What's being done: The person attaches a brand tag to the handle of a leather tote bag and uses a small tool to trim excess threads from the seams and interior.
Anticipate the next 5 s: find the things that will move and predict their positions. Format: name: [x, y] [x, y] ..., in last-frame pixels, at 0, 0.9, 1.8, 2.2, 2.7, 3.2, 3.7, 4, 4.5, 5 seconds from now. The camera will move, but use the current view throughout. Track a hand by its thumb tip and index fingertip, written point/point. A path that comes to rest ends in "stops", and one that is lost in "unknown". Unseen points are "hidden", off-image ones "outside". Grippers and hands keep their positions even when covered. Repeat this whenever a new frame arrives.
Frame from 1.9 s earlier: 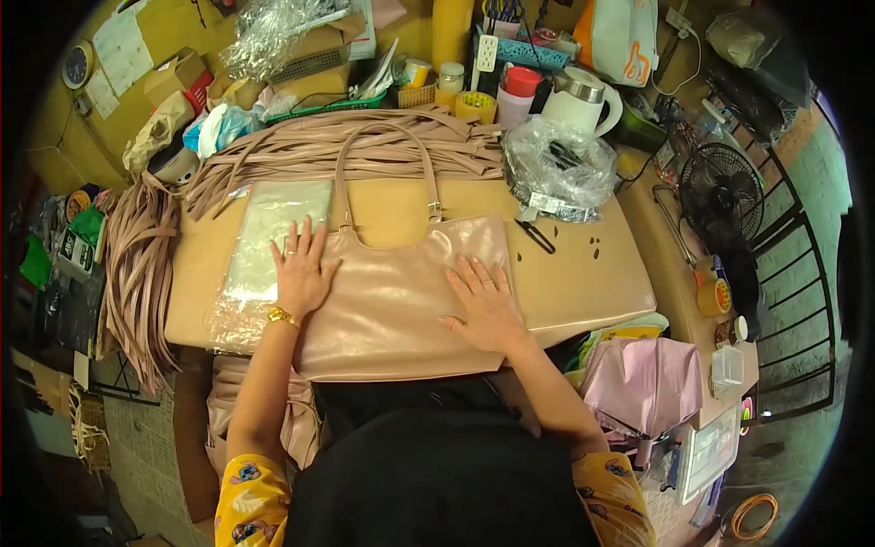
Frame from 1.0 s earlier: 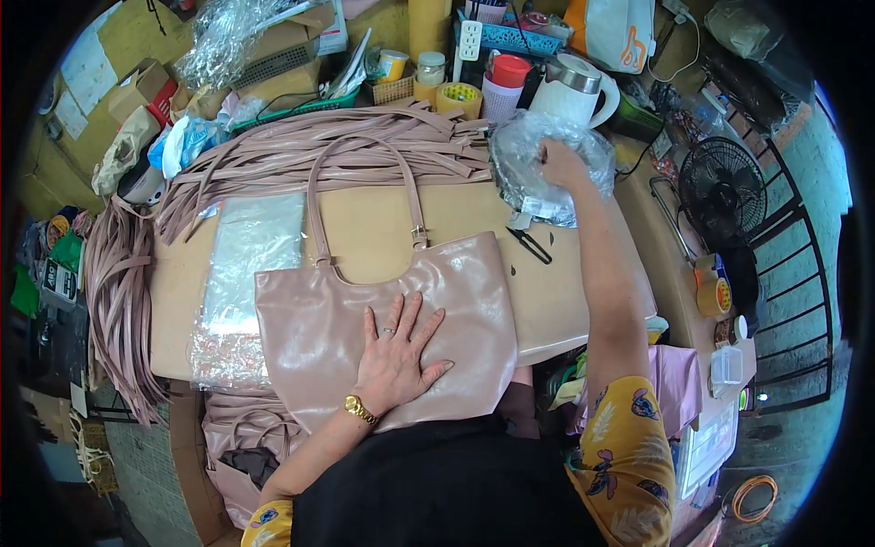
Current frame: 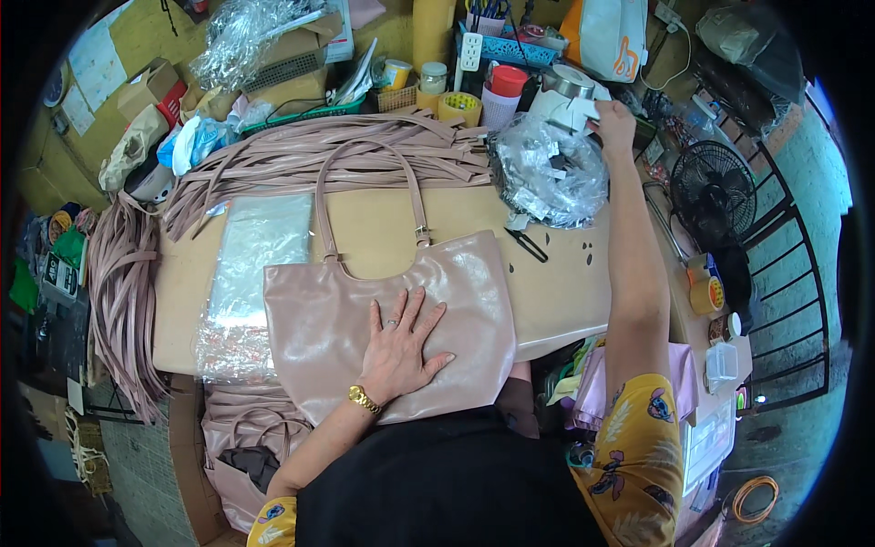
black and white brand tag set: [580, 112] [398, 316] [448, 366] [433, 319] [461, 293] [460, 278] [458, 278] stops
left hand: [451, 356]/[441, 306] [398, 306]/[398, 266] [392, 314]/[397, 269] [428, 281]/[426, 251] [405, 229]/[410, 248] [424, 251]/[413, 240] [422, 257]/[406, 233] [424, 257]/[406, 232] [426, 257]/[407, 233] [393, 254]/[398, 245]
right hand: [593, 99]/[592, 107] [437, 289]/[425, 266] [409, 312]/[412, 310] [434, 250]/[438, 257] [453, 249]/[456, 255] [451, 236]/[453, 239] [439, 228]/[435, 226] [436, 225]/[431, 227] [431, 232]/[434, 233] [452, 228]/[453, 222]

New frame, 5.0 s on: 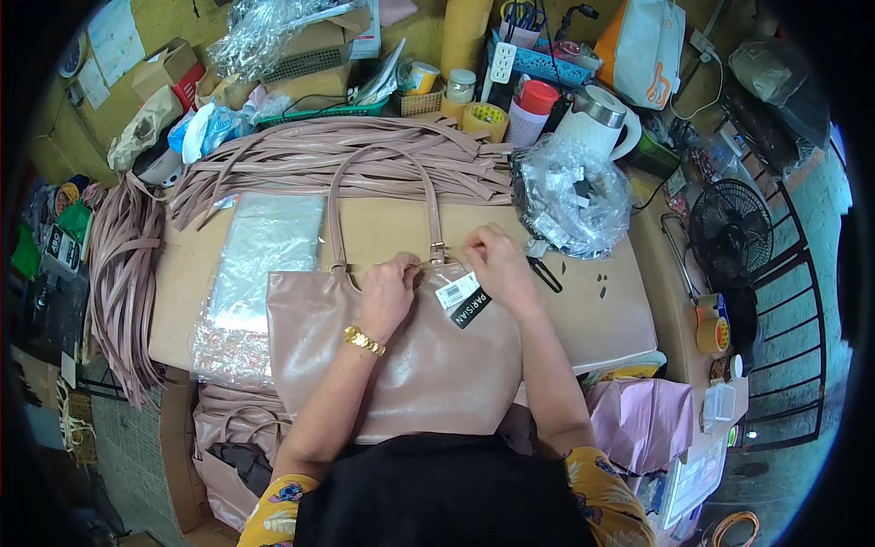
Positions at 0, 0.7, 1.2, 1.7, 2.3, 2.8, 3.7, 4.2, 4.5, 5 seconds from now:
black and white brand tag set: [465, 301] [475, 307] [470, 305] [460, 291] [457, 287] [452, 286] stops
left hand: [406, 269]/[412, 260] [472, 289]/[469, 277] [468, 294]/[465, 281] [427, 256]/[431, 259] [426, 259]/[433, 256] [418, 256]/[427, 252] [424, 262]/[427, 256] [424, 263]/[424, 258] unknown
right hand: [470, 249]/[472, 243] [449, 248]/[445, 248] [454, 245]/[450, 244] [446, 257]/[446, 254] stops

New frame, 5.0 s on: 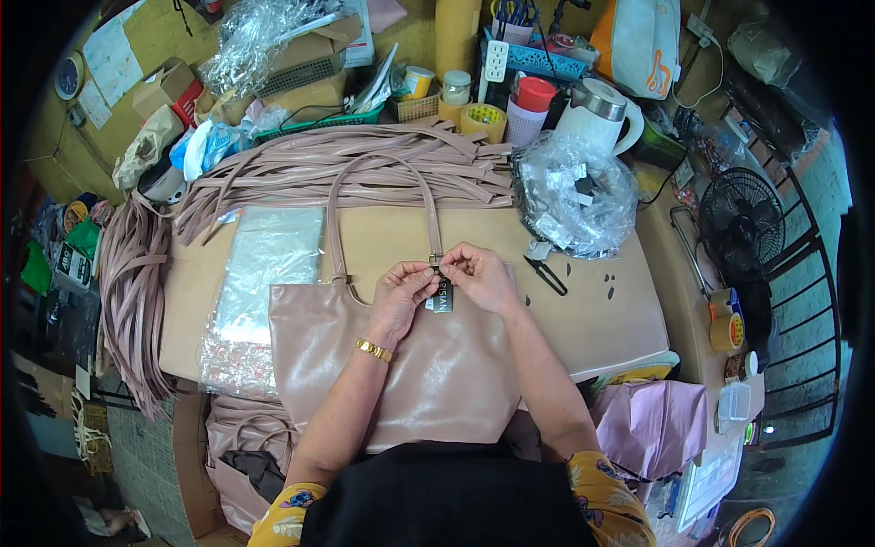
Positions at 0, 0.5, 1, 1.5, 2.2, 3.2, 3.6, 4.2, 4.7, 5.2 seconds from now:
pink leather tote bag: [399, 364] [399, 364] [399, 364] [397, 364] [396, 299] [407, 326] [408, 325] [396, 334] stops
black and white brand tag set: [440, 297] [439, 297] [443, 306] [378, 277] stops
pink leather strap: hidden hidden hidden hidden hidden hidden [301, 194] [321, 235] [366, 368] [368, 404]
left hand: [425, 271]/[426, 266] [427, 270]/[427, 267] [439, 288]/[439, 286] [282, 296]/[263, 285] [310, 356]/[303, 328] [390, 392]/[377, 352] [292, 217]/[298, 206] [313, 238]/[307, 232] [279, 368]/[276, 392] [207, 414]/[206, 424]
right hand: [444, 268]/[443, 265] [444, 270]/[443, 267] [442, 290]/[444, 280] [509, 289]/[512, 256] [519, 324]/[508, 297] [464, 366]/[477, 322] [472, 364]/[484, 322] [361, 275]/[350, 233] [469, 356]/[492, 367] [576, 361]/[584, 368]

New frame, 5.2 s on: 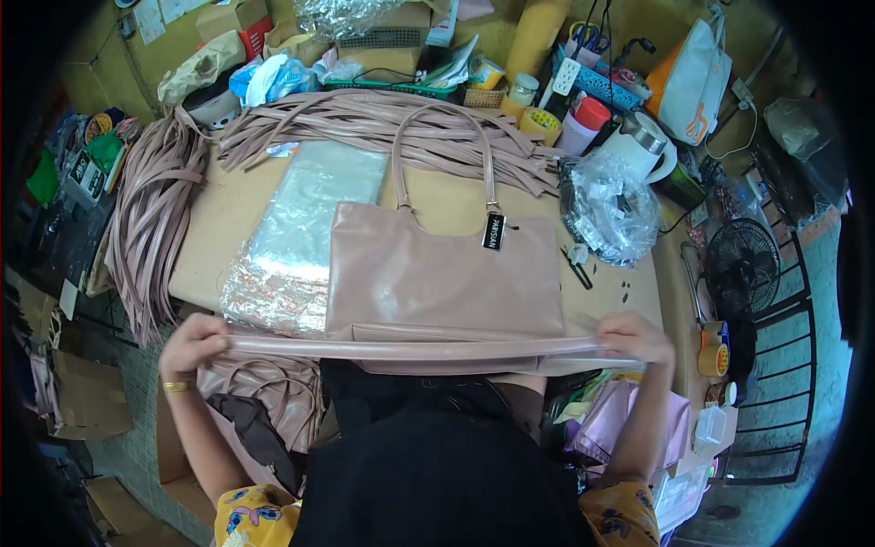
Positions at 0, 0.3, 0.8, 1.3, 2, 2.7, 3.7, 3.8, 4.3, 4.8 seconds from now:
pink leather tote bag: [446, 290] [446, 290] [446, 290] [448, 316] stops
pink leather strap: [417, 349] [422, 173] [458, 121] [471, 127] [447, 113] [452, 109] [458, 112] [464, 109] stops
left hand: [225, 342]/[219, 353] [177, 217]/[190, 205] [423, 221]/[420, 238] [406, 245]/[402, 238] [407, 246]/[400, 229] [405, 242]/[405, 236] [403, 238]/[407, 234] [409, 237]/[408, 229] [407, 233]/[397, 227] [405, 231]/[394, 225]
right hand: [598, 343]/[602, 352] [650, 229]/[641, 234] [424, 210]/[423, 225] [436, 246]/[432, 251] [415, 208]/[413, 218] [407, 207]/[409, 216] [413, 240]/[412, 234] [418, 198]/[424, 200] [420, 187]/[424, 197] [419, 184]/[422, 194]

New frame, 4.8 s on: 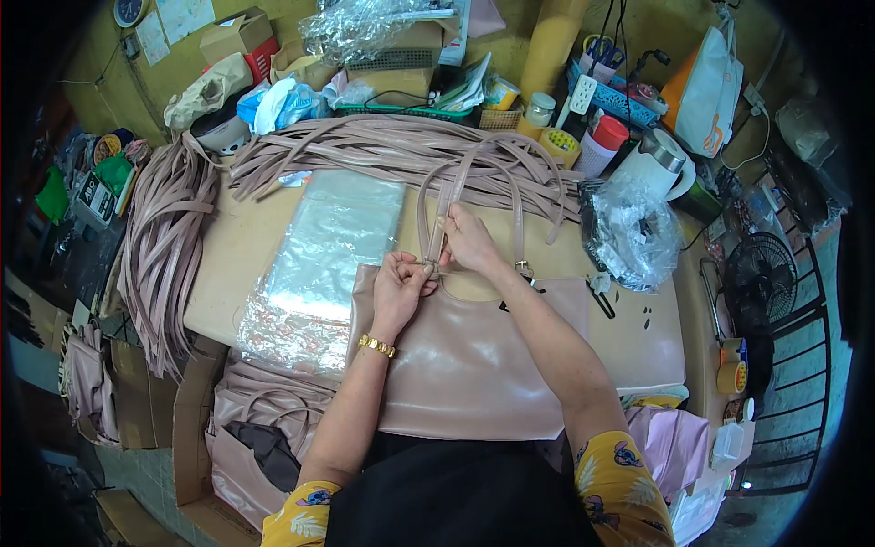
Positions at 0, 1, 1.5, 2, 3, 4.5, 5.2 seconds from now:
pink leather strap: [487, 138] [484, 131] [480, 136] [484, 137] [485, 137] [448, 167] [523, 170]
left hand: [426, 266]/[414, 259] [427, 274]/[419, 259] [427, 271]/[416, 259] [425, 271]/[416, 256] [425, 249]/[422, 258] [433, 269]/[439, 261] [371, 190]/[378, 214]
right hand: [439, 217]/[442, 226] [444, 267]/[444, 269] [438, 249]/[443, 249] [438, 264]/[444, 254] [413, 308]/[413, 304] [424, 203]/[432, 192] [665, 181]/[677, 192]

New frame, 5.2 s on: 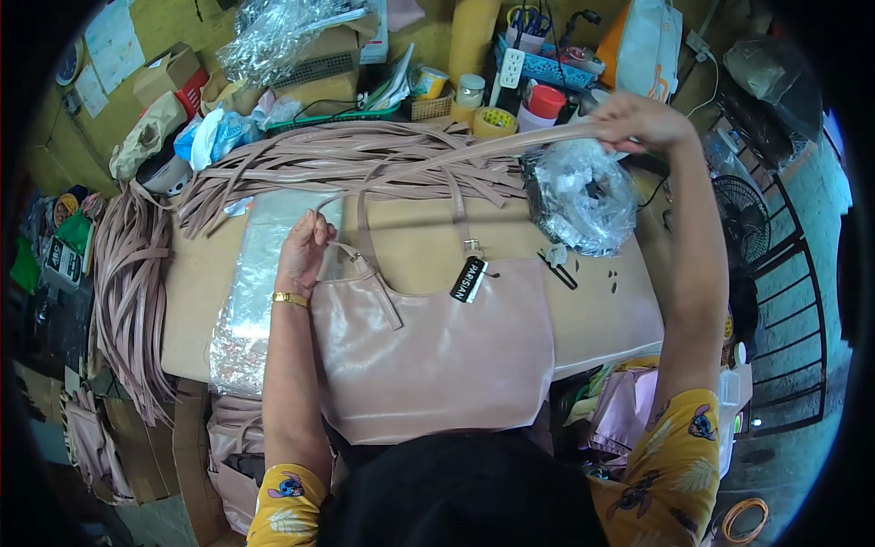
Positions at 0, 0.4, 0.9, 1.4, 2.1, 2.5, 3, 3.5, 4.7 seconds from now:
black and white brand tag set: [469, 280] [473, 284] [521, 300] [543, 327] stops
pink leather strap: [444, 159] [429, 188] [452, 192] [450, 179] [444, 180] [449, 180] [451, 181] [427, 184] [433, 187]
left hand: [305, 207]/[317, 229] [456, 262]/[452, 252] [471, 298]/[459, 276] [447, 249]/[451, 250] [473, 276]/[476, 272] [475, 279]/[477, 278] [471, 270]/[473, 273] [471, 277]/[472, 278] [485, 280]/[458, 263]
right hand: [598, 140]/[615, 150] [518, 301]/[511, 291] [514, 334]/[518, 319] [515, 230]/[518, 223] [471, 259]/[473, 255] [488, 264]/[493, 257] [474, 341]/[469, 329] [487, 327]/[479, 317] [488, 245]/[484, 242]

